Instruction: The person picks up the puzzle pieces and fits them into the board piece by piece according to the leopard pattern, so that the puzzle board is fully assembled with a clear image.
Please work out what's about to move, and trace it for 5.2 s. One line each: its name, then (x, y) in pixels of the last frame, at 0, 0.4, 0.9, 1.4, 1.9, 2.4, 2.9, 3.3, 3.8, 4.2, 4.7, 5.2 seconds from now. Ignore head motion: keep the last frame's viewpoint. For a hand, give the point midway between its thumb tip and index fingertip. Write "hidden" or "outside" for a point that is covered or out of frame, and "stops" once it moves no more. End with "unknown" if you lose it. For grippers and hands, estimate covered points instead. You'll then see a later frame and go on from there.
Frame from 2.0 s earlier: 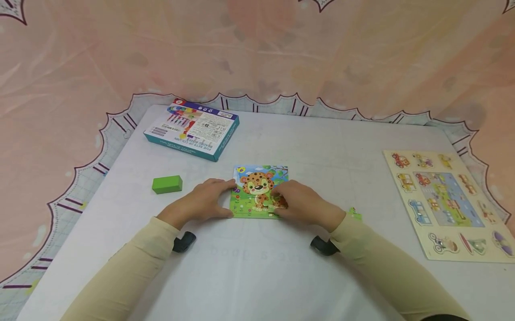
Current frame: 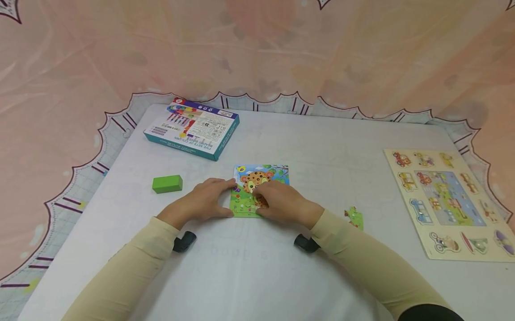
green corner puzzle piece: (355, 218) (355, 218) (355, 218) (355, 218) (355, 218) (355, 218) (355, 218) (354, 218) (355, 218) (350, 212) (330, 205) (309, 201)
right hand: (250, 204) (251, 204) (251, 203) (251, 203) (274, 199) (310, 203) (333, 212) (345, 218) (349, 219) (343, 213) (323, 206) (304, 201)

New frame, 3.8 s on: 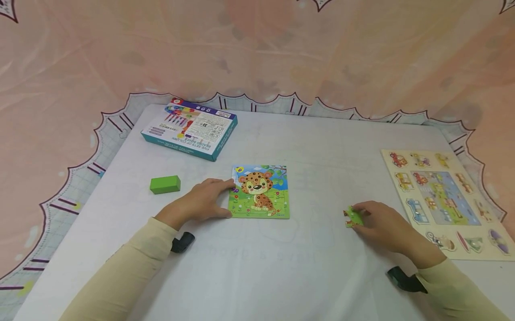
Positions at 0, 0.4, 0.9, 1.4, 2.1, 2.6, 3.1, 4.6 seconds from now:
green corner puzzle piece: (353, 218) (348, 212) (328, 205) (308, 201) (284, 202) (281, 203) stops
right hand: (347, 219) (341, 213) (321, 206) (302, 201) (280, 202) (273, 204) stops

